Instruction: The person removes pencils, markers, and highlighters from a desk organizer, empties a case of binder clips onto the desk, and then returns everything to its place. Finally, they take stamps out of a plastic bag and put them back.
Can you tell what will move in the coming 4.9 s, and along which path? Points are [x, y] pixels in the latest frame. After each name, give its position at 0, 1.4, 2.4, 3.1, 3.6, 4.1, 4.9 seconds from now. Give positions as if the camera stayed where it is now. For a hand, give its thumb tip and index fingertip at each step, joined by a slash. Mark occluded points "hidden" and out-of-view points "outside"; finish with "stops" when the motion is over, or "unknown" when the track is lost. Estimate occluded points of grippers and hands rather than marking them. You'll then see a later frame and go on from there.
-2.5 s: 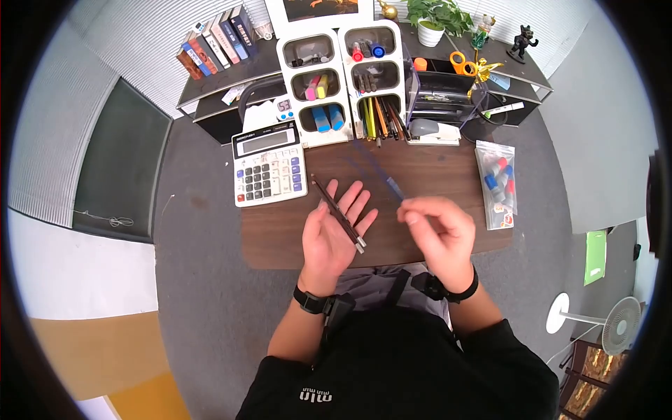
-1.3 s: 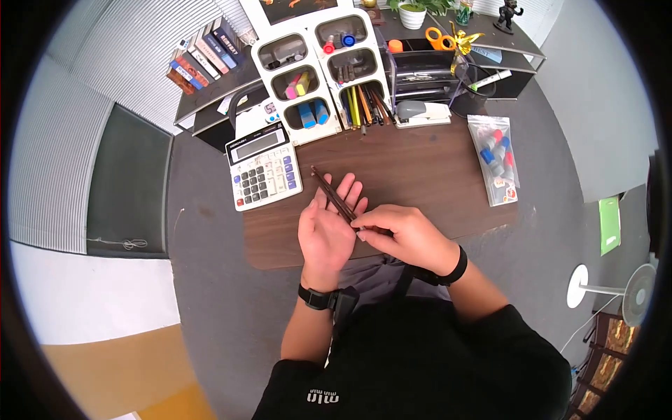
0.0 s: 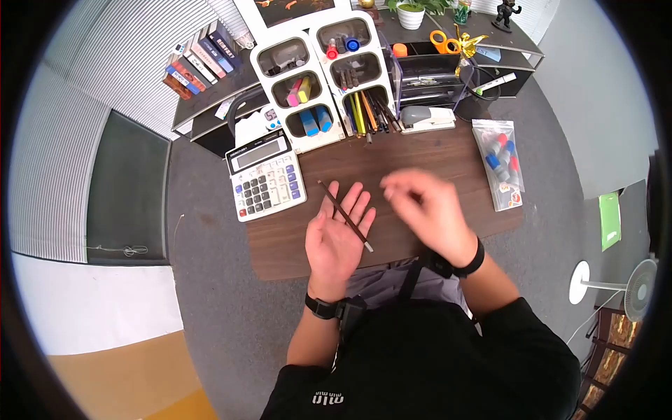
dark brown pencil: [345, 216] [378, 112] hidden hidden hidden hidden hidden
bunch of short wooden colored pencils: [350, 78] [350, 78] [292, 212] [330, 182] [339, 174] [334, 178] [333, 180]
left hand: [319, 209]/[339, 182] [325, 208]/[342, 183] [305, 210]/[318, 190] [346, 187]/[339, 187] [353, 186]/[344, 184] [351, 197]/[342, 200] [351, 199]/[345, 202]
right hand: [392, 195]/[388, 178] [388, 132]/[381, 114] [319, 205]/[310, 197] [355, 194]/[353, 180] [350, 187]/[349, 168] [347, 190]/[348, 178] [346, 188]/[358, 185]

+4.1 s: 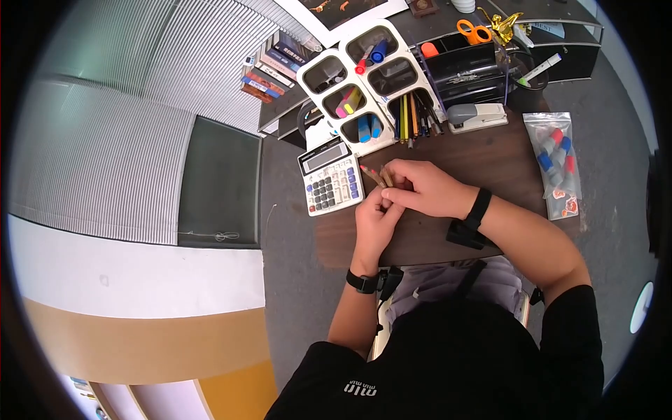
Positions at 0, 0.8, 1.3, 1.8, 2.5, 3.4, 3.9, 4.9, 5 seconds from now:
bunch of short wooden colored pencils: [382, 182] [380, 183] [389, 181] [387, 183] [382, 98] [397, 80] stops
red and white marker: [363, 64] [363, 64] [363, 64] [363, 64] [363, 64] [363, 64] [363, 64] [406, 179] [407, 184]
blue marker: [378, 52] [378, 52] [378, 52] [378, 52] [378, 52] [378, 52] [378, 52] [388, 169] [391, 172]
left hand: [402, 198]/[393, 201] [401, 200]/[397, 203] [407, 204]/[401, 198] [392, 207]/[395, 207] [376, 102]/[389, 113] [400, 100]/[415, 91] [374, 72]/[373, 40] [375, 197]/[373, 181] [382, 201]/[380, 186]
right hand: [388, 194]/[391, 182] [387, 192]/[401, 189] [386, 194]/[403, 190] [383, 189]/[385, 187] [384, 182]/[383, 192] [380, 191]/[388, 198] [381, 194]/[385, 196] [384, 195]/[377, 179] [386, 195]/[380, 179]

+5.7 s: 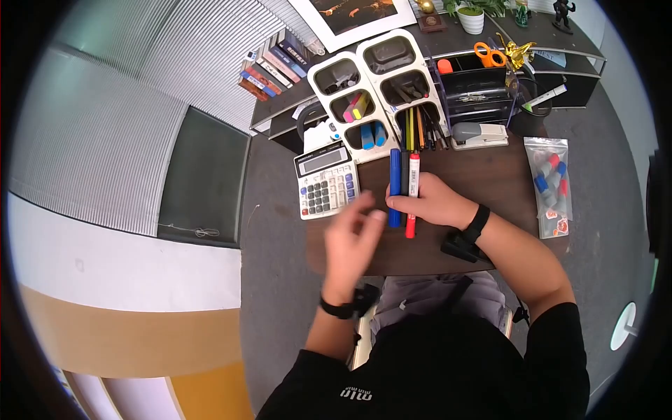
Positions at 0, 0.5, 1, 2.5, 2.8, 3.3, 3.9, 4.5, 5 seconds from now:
red and white marker: [413, 194] [411, 196] [409, 199] [406, 200] [406, 201] [405, 203] [381, 210] [371, 96] [382, 71]
blue marker: [395, 188] [392, 189] [392, 192] [390, 194] [391, 194] [389, 196] [371, 204] stops
black marker: [404, 187] [401, 188] [399, 190] [394, 193] [393, 194] [391, 197] [356, 214] [347, 216] [336, 224]
white tissue: [318, 135] [318, 134] [271, 144] [317, 136] [316, 130] [314, 136] stops
left hand: [377, 213]/[369, 202] [311, 141]/[307, 148] [259, 150]/[255, 134] [309, 137]/[305, 133] [305, 130]/[299, 129] [338, 186]/[346, 187] [398, 226]/[404, 222] [386, 228]/[396, 221] [384, 234]/[395, 227]
right hand: [389, 201]/[388, 201] [389, 206]/[389, 207] [388, 207]/[388, 207] [388, 210]/[388, 210] [388, 210]/[388, 210] [386, 213]/[385, 213] [379, 225]/[383, 199] [399, 87]/[397, 77] [397, 67]/[394, 45]

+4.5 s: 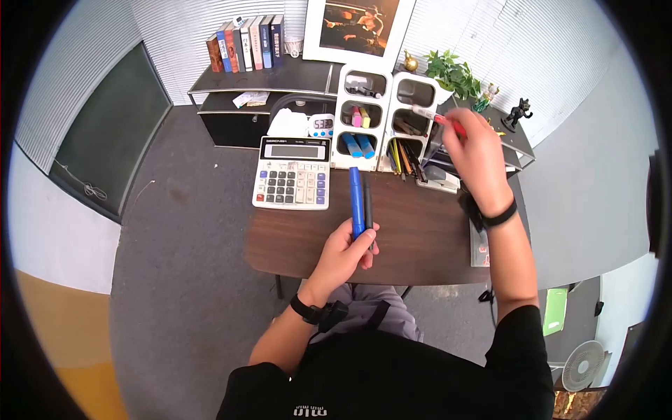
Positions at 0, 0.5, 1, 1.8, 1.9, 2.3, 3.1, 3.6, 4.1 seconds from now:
red and white marker: [439, 120] [436, 105] [427, 103] stops
blue marker: [357, 204] [363, 206] [358, 206] [370, 210] [370, 210] [366, 219] hidden hidden [408, 96]
black marker: [369, 208] [372, 208] [367, 213] [413, 96] stops
bunch of black and white pens: [362, 90] [362, 90] [362, 90] [362, 90] [362, 90] [362, 90] [362, 90] [363, 149] [363, 216]
left hand: [370, 232]/[375, 228] [373, 237]/[377, 233] [369, 235]/[374, 231] [366, 238]/[367, 256] [366, 237]/[366, 256] [370, 245]/[373, 257] [360, 237]/[369, 259] [363, 236]/[369, 256] [363, 233]/[372, 217]
right hand: [450, 124]/[452, 117] [436, 107]/[442, 93] [368, 256]/[364, 232] [419, 109]/[423, 102] [419, 123]/[420, 100] [377, 260]/[367, 243] [385, 104]/[381, 86] [375, 97]/[364, 90] [386, 224]/[385, 211]

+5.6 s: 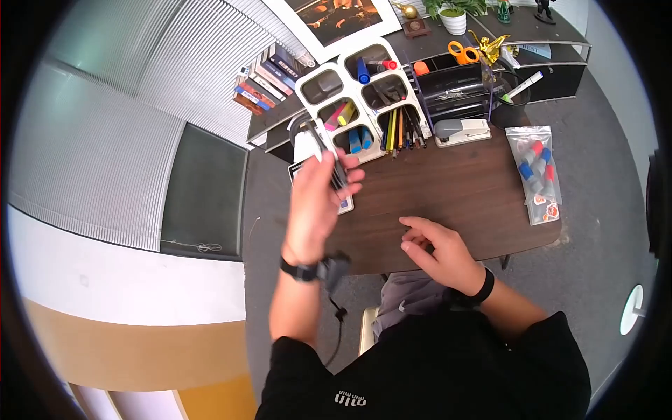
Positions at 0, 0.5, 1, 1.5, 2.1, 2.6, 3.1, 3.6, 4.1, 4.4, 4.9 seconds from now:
bunch of black and white pens: [327, 155] [321, 94] stops
pink and yellow highlighters: [339, 117] [339, 117] [339, 117] [340, 115] [328, 147] [420, 217] [418, 212] [342, 137] [341, 119] stops
blue highlighter: [354, 141] [354, 141] [354, 141] [354, 141] [354, 141] [354, 141] [354, 141] [354, 141] [354, 141] [364, 161] [384, 202]
blue highlighter: [365, 138] [365, 138] [365, 138] [365, 138] [365, 138] [365, 138] [365, 138] [365, 138] [365, 138] [374, 158] [389, 199]
left hand: [331, 155]/[343, 153] [303, 81]/[329, 91] [302, 77]/[316, 82] [338, 122]/[327, 110] [316, 166]/[307, 153] [400, 236]/[393, 218] [412, 243]/[399, 223] [321, 149]/[339, 147] [352, 161]/[350, 148] [368, 155]/[364, 137] [357, 223]/[353, 211]
right hand: [407, 247]/[405, 223] [409, 250]/[405, 234] [410, 252]/[407, 240] unknown

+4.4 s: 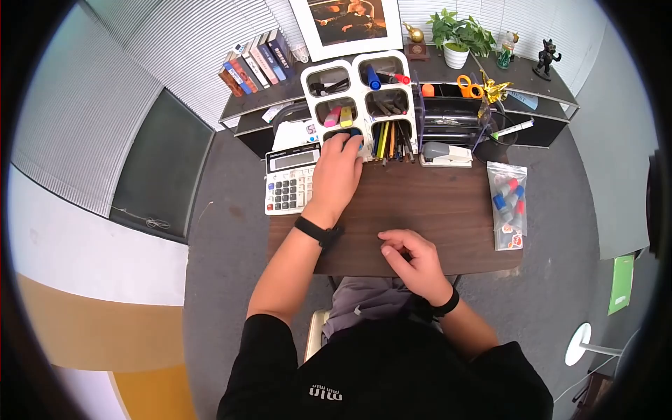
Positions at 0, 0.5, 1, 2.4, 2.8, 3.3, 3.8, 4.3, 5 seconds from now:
blue highlighter: [351, 164] [364, 206] [403, 239] [370, 214] [362, 216] [365, 218] [343, 148] [344, 142] [344, 142]
blue highlighter: [361, 163] [370, 204] [405, 220] [404, 215] [377, 219] [374, 218] [352, 146] [355, 141] [355, 141]
left hand: [357, 158]/[358, 140] [337, 222]/[335, 209] [370, 233]/[380, 225] [370, 234]/[374, 209] [379, 235]/[385, 223] [367, 228]/[382, 231] [340, 141]/[358, 158] [367, 146]/[397, 165] [397, 157]/[408, 163]
right hand: [386, 251]/[383, 235] [380, 252]/[380, 237] [382, 248]/[385, 234] [391, 245]/[408, 212] [382, 250]/[387, 221] [378, 254]/[381, 221] [379, 255]/[380, 231] [379, 255]/[380, 235] [394, 245]/[392, 238]

